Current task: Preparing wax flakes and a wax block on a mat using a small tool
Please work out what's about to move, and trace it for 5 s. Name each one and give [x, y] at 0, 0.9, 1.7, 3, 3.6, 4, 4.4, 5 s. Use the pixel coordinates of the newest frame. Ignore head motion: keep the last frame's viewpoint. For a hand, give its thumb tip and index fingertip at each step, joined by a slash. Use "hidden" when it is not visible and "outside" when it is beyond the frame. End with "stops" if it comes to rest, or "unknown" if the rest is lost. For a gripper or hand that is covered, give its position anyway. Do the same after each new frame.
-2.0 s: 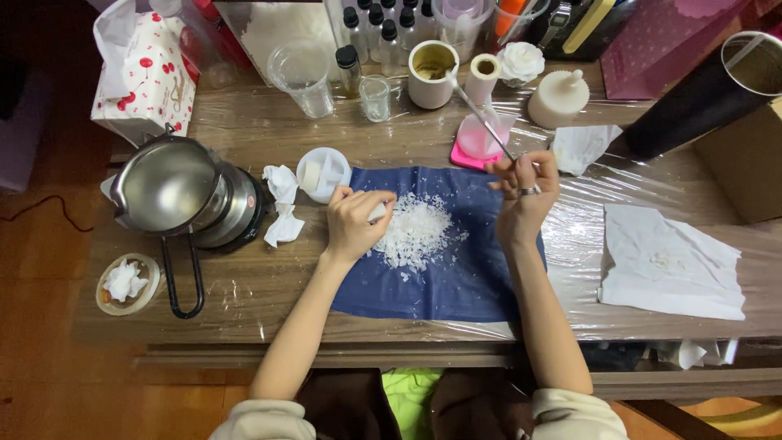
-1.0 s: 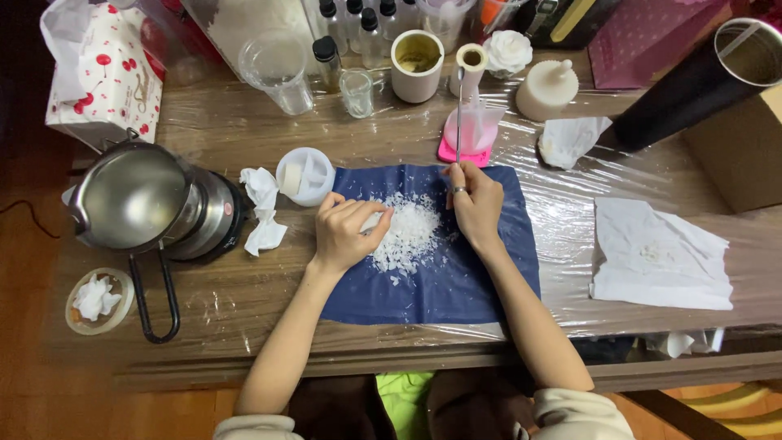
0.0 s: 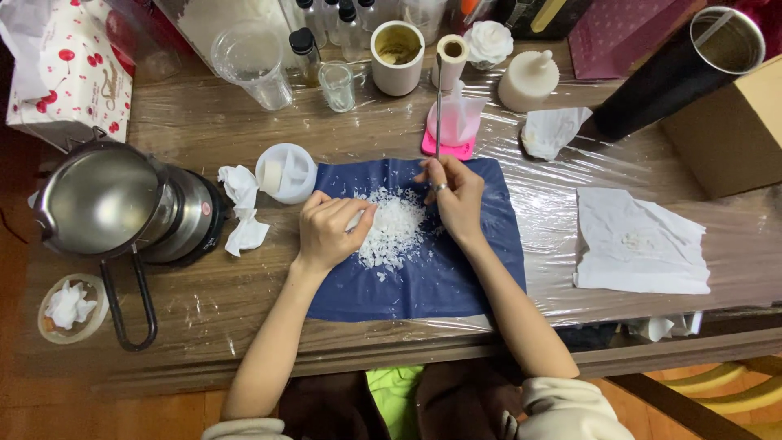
small white wax block: [354, 220] [352, 225] [353, 213] [351, 210] [355, 210] [342, 192] [349, 197] [360, 205]
thin metal spatula tool: [439, 120] [450, 138] [469, 142] [439, 151] [453, 136] [429, 212] [424, 247] [401, 254]
left hand: [373, 205]/[368, 213] [369, 210]/[364, 218] [369, 209]/[368, 192] [366, 206]/[363, 182] [368, 206]/[363, 179] [358, 197]/[353, 176] [368, 210]/[361, 175] [377, 218]/[372, 192]
right hand: [430, 161]/[421, 164] [440, 157]/[423, 167] [438, 165]/[424, 170] [439, 161]/[422, 163] [439, 159]/[425, 164] [407, 185]/[416, 182] [390, 218]/[392, 212] [378, 237]/[376, 239]

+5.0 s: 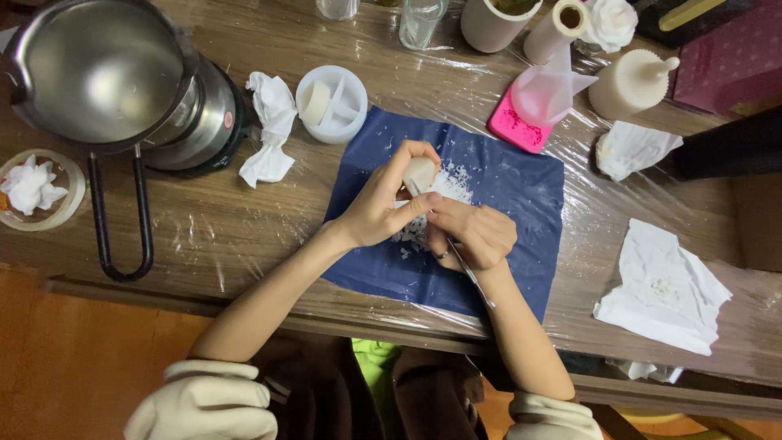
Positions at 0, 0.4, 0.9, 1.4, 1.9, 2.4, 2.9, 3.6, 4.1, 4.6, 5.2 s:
small white wax block: [419, 174] [417, 175] [418, 176] [400, 167] [402, 159] [410, 172] [413, 189] stops
thin metal spatula tool: [453, 246] [456, 245] [457, 249] [536, 216] [543, 119] [540, 131] [541, 143] [542, 143] [538, 117] [549, 129] [525, 134]
left hand: [436, 196]/[436, 163] [436, 192]/[431, 163] [436, 198]/[431, 162] [417, 161]/[419, 167] [408, 163]/[415, 154] [422, 175]/[424, 160] [427, 186]/[428, 183] [426, 190]/[428, 188] stops
right hand: [433, 218]/[429, 219] [433, 220]/[430, 219] [432, 223]/[427, 221] [519, 151]/[518, 147] [526, 139]/[498, 160] [528, 142]/[499, 153] [535, 142]/[507, 149] [520, 144]/[499, 138] [523, 151]/[493, 151] [518, 151]/[497, 153] [513, 151]/[487, 153]

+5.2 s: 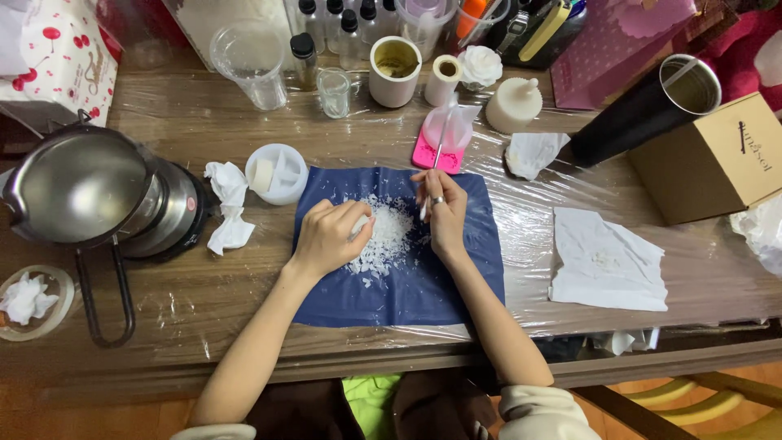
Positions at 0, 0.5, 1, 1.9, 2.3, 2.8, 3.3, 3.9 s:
thin metal spatula tool: [437, 156] [446, 149] [440, 154] [445, 167] [436, 155] [459, 149] [445, 153] [441, 152]
right hand: [432, 171]/[414, 179] [437, 172]/[420, 177] [422, 178]/[411, 185] [437, 174]/[423, 175] [432, 170]/[417, 178] [442, 168]/[426, 168] [439, 166]/[423, 169] [434, 168]/[420, 170]

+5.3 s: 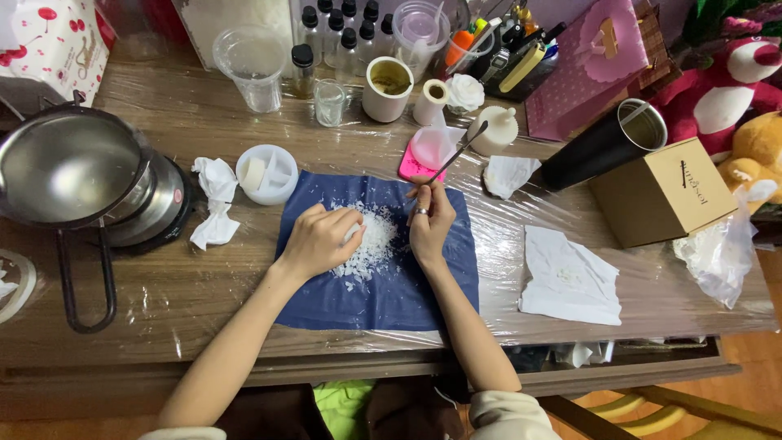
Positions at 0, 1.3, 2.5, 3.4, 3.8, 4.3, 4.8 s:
thin metal spatula tool: [447, 164] [445, 171] [435, 178] [441, 171] [438, 204] [450, 194] [452, 195]
right hand: [426, 186]/[413, 180] [424, 192]/[411, 185] [430, 179]/[416, 181] [423, 180]/[410, 185] [407, 200]/[399, 200] [421, 207]/[409, 213] [423, 208]/[409, 213]

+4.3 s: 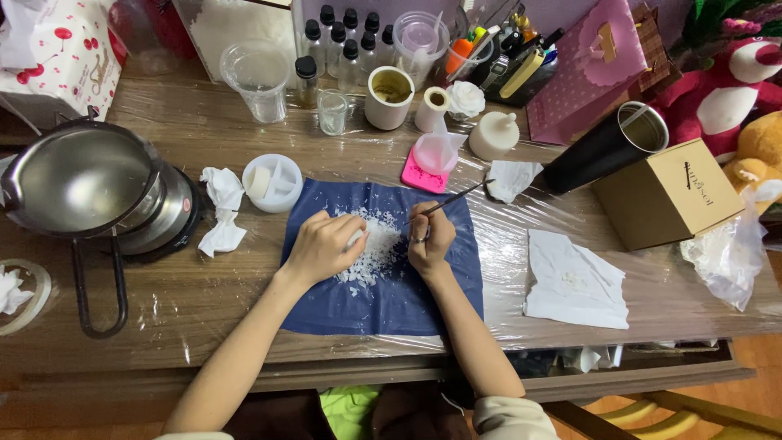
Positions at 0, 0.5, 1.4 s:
thin metal spatula tool: [452, 199] [455, 201] [424, 168]
right hand: [424, 213]/[411, 219] [425, 214]/[412, 219] [418, 187]/[404, 195]

